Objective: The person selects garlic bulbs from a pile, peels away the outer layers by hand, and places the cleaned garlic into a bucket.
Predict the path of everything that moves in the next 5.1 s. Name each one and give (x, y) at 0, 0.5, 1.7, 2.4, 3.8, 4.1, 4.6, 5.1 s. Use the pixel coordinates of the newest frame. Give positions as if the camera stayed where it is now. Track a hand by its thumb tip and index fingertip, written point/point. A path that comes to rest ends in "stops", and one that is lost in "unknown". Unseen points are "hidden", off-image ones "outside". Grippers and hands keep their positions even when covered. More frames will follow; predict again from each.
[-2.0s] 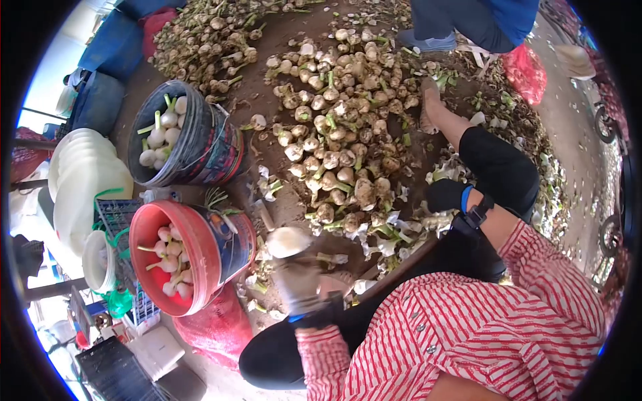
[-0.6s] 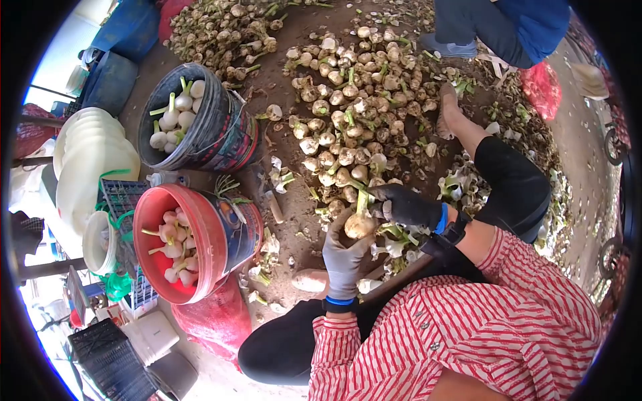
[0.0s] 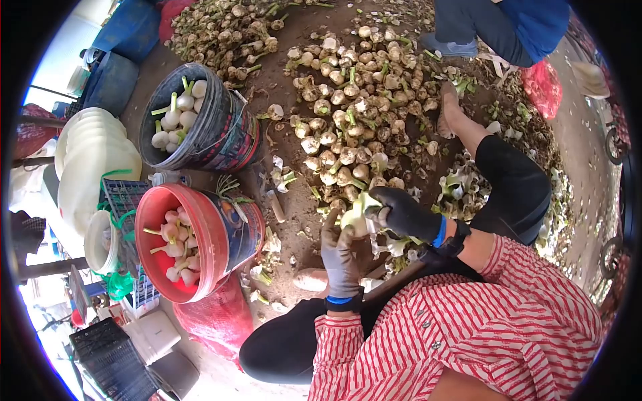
garlic bulb with green stem: (356, 221) (350, 238) (322, 235) hidden hidden hidden hidden hidden
large garlic bulb with green stem: hidden hidden (379, 191) (370, 195) (355, 228) (353, 228) (356, 225) (365, 224)
left hand: (340, 227)/(345, 212) (332, 234)/(344, 216) (319, 235)/(324, 226) (359, 220)/(339, 201) (362, 244)/(344, 215) (327, 235)/(353, 217) (362, 233)/(346, 212) (384, 233)/(354, 208)
right hand: (375, 209)/(367, 196) (392, 201)/(380, 197) (411, 262)/(399, 262) (387, 199)/(372, 180) (382, 214)/(368, 206) (374, 210)/(368, 197) (387, 214)/(382, 212) (394, 215)/(387, 198)

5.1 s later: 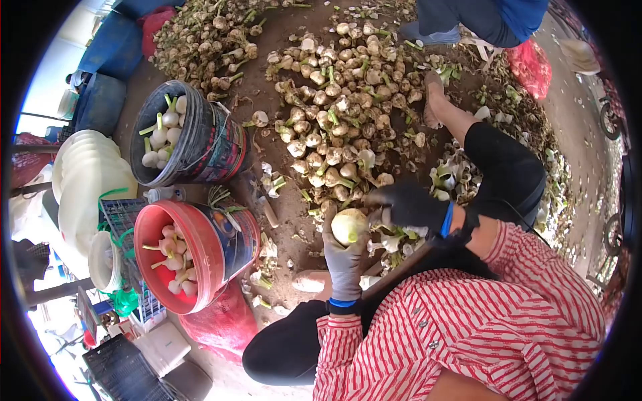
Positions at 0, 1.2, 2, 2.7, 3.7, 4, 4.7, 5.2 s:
large garlic bulb with green stem: (349, 226) (324, 246) (330, 241) (330, 244) (145, 141) stops
garlic bulb with green stem: hidden (382, 183) (382, 183) (382, 183) (359, 196) (353, 200) (346, 237) (344, 227)
left hand: (368, 234)/(337, 211) (345, 242)/(341, 238) (339, 226)/(334, 237) (340, 240)/(331, 230) (268, 206)/(283, 188) (364, 214)/(337, 199) (348, 240)/(339, 216) (333, 232)/(336, 215)
right hand: (379, 214)/(372, 198) (403, 228)/(393, 216) (364, 234)/(364, 227) (360, 273)/(346, 264) (387, 183)/(383, 175) (366, 184)/(354, 189) (365, 218)/(361, 214) (363, 211)/(358, 200)

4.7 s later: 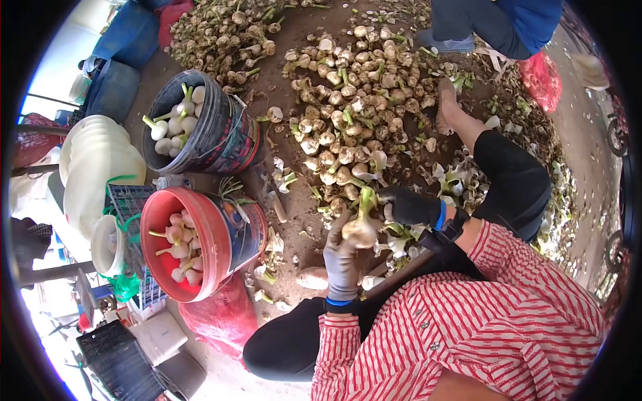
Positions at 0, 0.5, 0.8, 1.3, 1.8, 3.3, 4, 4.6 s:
garlic bulb with green stem: (359, 231) (358, 220) (347, 225) (323, 230) (345, 221) hidden hidden hidden
left hand: (359, 235)/(351, 211) (345, 226)/(348, 211) (348, 231)/(348, 213) (334, 234)/(332, 223) (354, 232)/(340, 215) (304, 199)/(301, 190) (356, 228)/(327, 208) (325, 239)/(345, 214)
right hand: (376, 216)/(372, 212) (374, 208)/(370, 197) (381, 222)/(373, 225) (404, 227)/(392, 223) (373, 226)/(364, 221) (346, 162)/(341, 157) (344, 211)/(336, 199) (362, 220)/(349, 214)

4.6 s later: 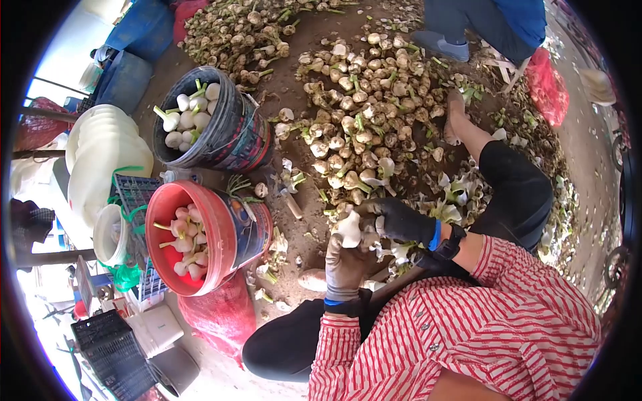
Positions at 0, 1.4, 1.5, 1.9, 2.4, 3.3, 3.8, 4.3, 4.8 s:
small garlic bulb: (349, 230) (367, 235) (369, 235) (351, 228) (342, 232) hidden hidden hidden hidden
garlic bulb with thick green stem: hidden hidden hidden hidden hidden (369, 171) (355, 223) (354, 228) (349, 224)
left hand: (333, 240)/(353, 217) (378, 252)/(352, 210) (383, 251)/(352, 208) (332, 223)/(358, 212) (330, 234)/(338, 213) (326, 214)/(328, 201) (372, 226)/(346, 209) (333, 232)/(342, 212) (347, 231)/(347, 219)
right hand: (369, 224)/(357, 217) (382, 210)/(371, 201) (376, 217)/(368, 211) (369, 246)/(366, 236) (408, 209)/(402, 189) (373, 173)/(365, 159) (354, 215)/(362, 205) (368, 217)/(367, 211) (375, 213)/(368, 210)

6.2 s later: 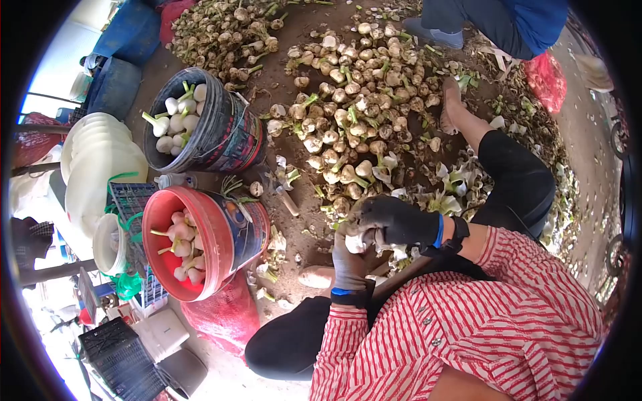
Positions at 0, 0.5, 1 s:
garlic bulb with thick green stem: (355, 242) (333, 238) (153, 139)
left hand: (345, 225)/(355, 221) (334, 234)/(345, 229) (256, 200)/(273, 180)
right hand: (375, 237)/(355, 225) (378, 258)/(365, 254) (367, 173)/(362, 166)

